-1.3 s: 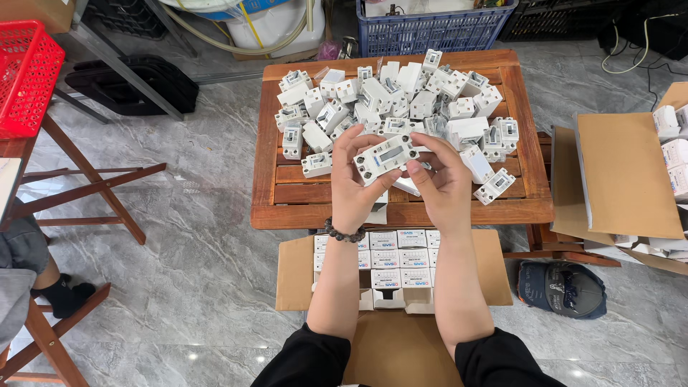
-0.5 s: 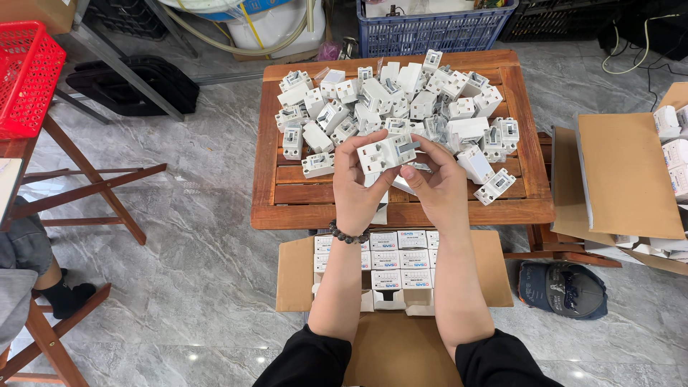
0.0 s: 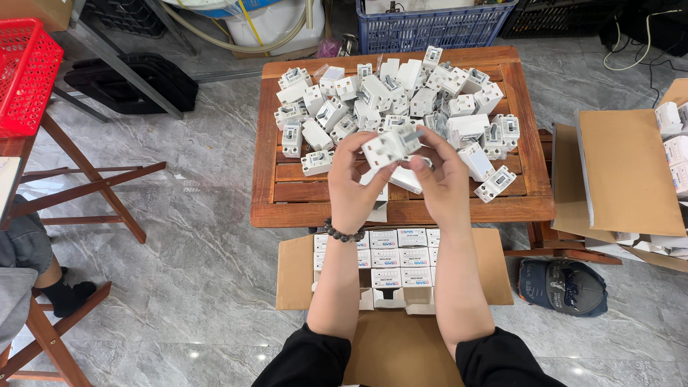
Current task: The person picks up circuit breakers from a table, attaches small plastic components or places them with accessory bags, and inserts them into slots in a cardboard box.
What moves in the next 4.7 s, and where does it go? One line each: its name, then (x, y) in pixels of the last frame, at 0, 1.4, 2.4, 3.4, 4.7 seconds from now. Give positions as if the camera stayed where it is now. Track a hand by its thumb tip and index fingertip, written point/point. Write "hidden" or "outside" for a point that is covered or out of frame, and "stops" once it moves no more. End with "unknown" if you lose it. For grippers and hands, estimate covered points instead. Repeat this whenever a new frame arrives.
white circuit breaker: (390, 146) (379, 141) (389, 160) (358, 174) (367, 177)
small white product box: (378, 209) (380, 192) (376, 197) (372, 190) (373, 184)
left hand: (396, 163)/(375, 137) (372, 151)/(356, 134) (382, 157)/(376, 149) (355, 182)/(350, 157) (332, 155)/(328, 144)
right hand: (405, 160)/(418, 129) (391, 185)/(390, 192) (374, 197)/(380, 180) (374, 194)/(380, 179) (428, 154)/(427, 148)

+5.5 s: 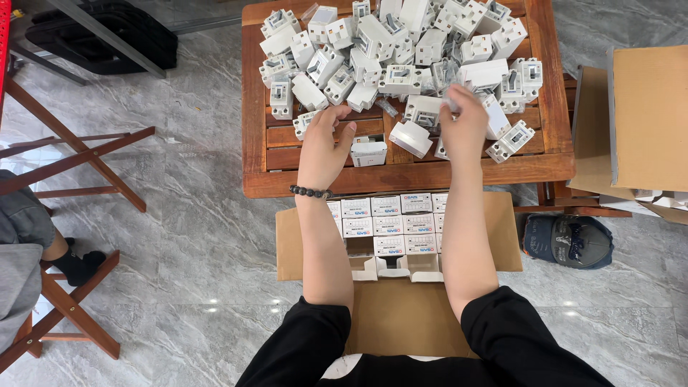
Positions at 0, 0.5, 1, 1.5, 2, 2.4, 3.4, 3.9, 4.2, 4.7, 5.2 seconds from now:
small clear bag of screws: (454, 97) (448, 108) (428, 134) (413, 137) (425, 131) (421, 132) (408, 130) (409, 125) (410, 127) (416, 129) (413, 124)
left hand: (352, 124)/(348, 111) (414, 134)/(410, 112) (421, 139)/(419, 132) (407, 130)/(403, 127) (416, 152)/(424, 143) (412, 146)/(417, 140) (407, 141)/(411, 132) (395, 126)/(388, 113) (395, 129)/(392, 117) (400, 137)/(409, 125) (397, 131)/(405, 123)
right hand: (442, 105)/(446, 90) (448, 111)/(472, 65) (434, 134)/(452, 80) (407, 145)/(409, 123) (433, 124)/(436, 106) (430, 125)/(432, 106) (419, 133)/(416, 117) (420, 123)/(415, 123) (414, 129)/(420, 128) (420, 125)/(423, 121) (426, 117)/(423, 117)

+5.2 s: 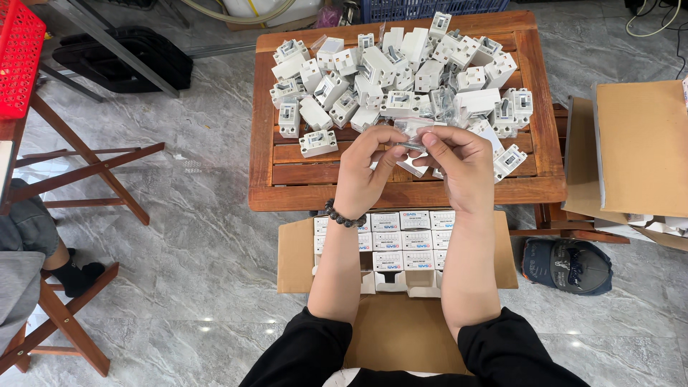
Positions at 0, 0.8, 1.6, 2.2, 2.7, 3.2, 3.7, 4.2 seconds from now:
small clear bag of screws: (413, 138) (406, 135) (395, 149) (362, 132) (371, 163) hidden hidden hidden
left hand: (399, 145)/(405, 138) (393, 138)/(391, 133) (398, 154)/(403, 140) (359, 140)/(357, 130) (370, 154)/(373, 148) (379, 164)/(382, 158) (376, 157)/(379, 145) (363, 163)/(355, 157)
right hand: (425, 135)/(422, 135) (424, 134)/(418, 133) (409, 139)/(408, 134) (389, 145)/(378, 155) (374, 182)/(390, 161) (383, 184)/(388, 158) (383, 178)/(392, 154) (388, 196)/(388, 159)

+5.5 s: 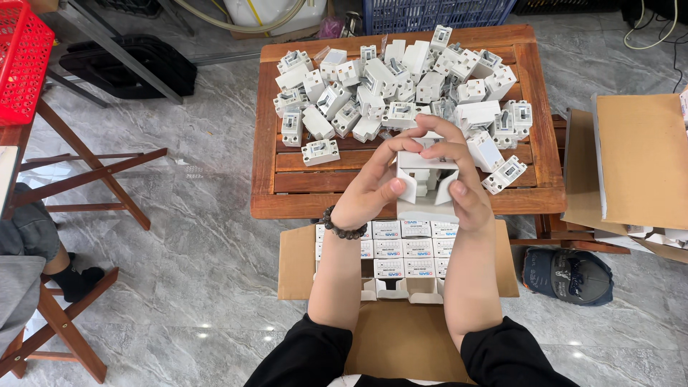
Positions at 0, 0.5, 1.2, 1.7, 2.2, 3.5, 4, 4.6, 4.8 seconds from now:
small white product box: (426, 181) (437, 166) (439, 171) (450, 180) (454, 183) (448, 186) (407, 194) (365, 250) (358, 256)
left hand: (401, 178)/(416, 144) (414, 161)/(420, 129) (415, 186)/(421, 184) (430, 190)/(437, 185) (435, 190)/(442, 189) (453, 212)/(458, 164) (400, 216)/(390, 180) (353, 257)/(349, 233) (350, 264)/(345, 237)
right hand: (465, 186)/(424, 153) (456, 162)/(452, 139) (460, 179)/(446, 159) (485, 217)/(450, 157) (458, 203)/(455, 160) (470, 158)/(480, 130) (449, 198)/(439, 163) (389, 296)/(393, 256) (387, 308)/(387, 266)

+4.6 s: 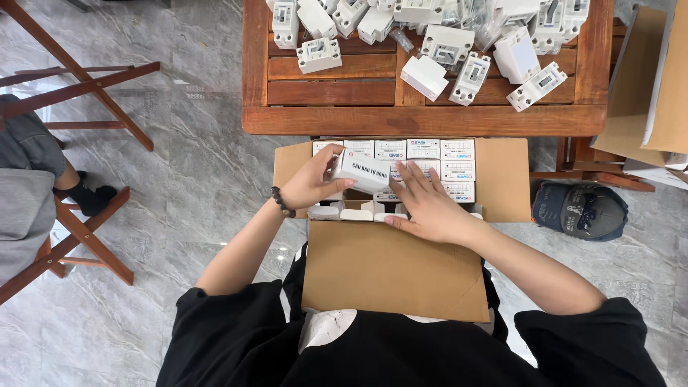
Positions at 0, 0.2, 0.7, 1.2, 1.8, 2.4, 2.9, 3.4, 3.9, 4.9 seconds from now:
small white product box: (362, 172) (354, 178) (358, 190) (359, 196) stops
small white product box: hidden hidden hidden (328, 198) (332, 155) (339, 86) stops
white circuit breaker: (424, 76) (424, 76) (424, 76) (424, 76) (424, 76) (424, 76) (424, 79) (459, 0) (461, 31) (403, 50)
left hand: (349, 179)/(346, 154) (345, 186)/(341, 157) (354, 195)/(366, 182) (342, 200)/(345, 179) (331, 145)/(338, 136) (384, 132)/(386, 124) (392, 120)/(395, 117) outside (428, 63)/outside (434, 76)/(407, 21)
right hand: (384, 220)/(392, 180) (381, 231)/(385, 190) (382, 236)/(382, 190) (385, 237)/(383, 191) (368, 201)/(375, 120) (385, 175)/(380, 111) (425, 104)/(442, 71) (470, 45)/outside (462, 53)/outside (420, 75)/(423, 8)

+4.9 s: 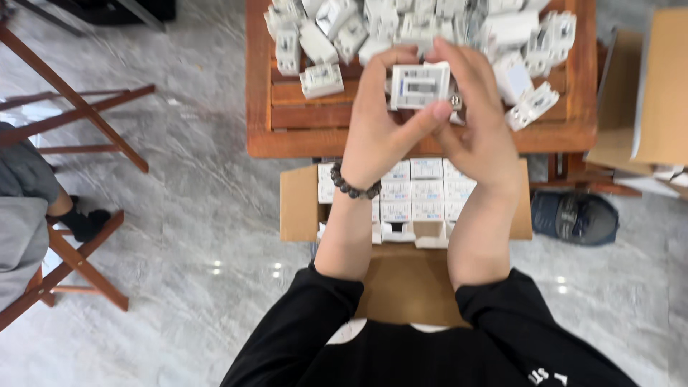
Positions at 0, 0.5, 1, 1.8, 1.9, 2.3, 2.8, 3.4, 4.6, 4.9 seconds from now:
white circuit breaker: (424, 87) (412, 110) (379, 123) (459, 87) (462, 90) (451, 91) (456, 90) (424, 88) (431, 87) (430, 88)
left hand: (449, 108)/(421, 61) (424, 109)/(404, 92) (348, 123)/(359, 95) (422, 127)/(456, 56) (436, 124)/(460, 57) (452, 121)/(453, 56) (449, 105)/(445, 70) (447, 85)/(412, 69) (401, 79)/(430, 66) (401, 73)/(427, 69)
right hand: (436, 107)/(437, 51) (428, 136)/(432, 82) unknown

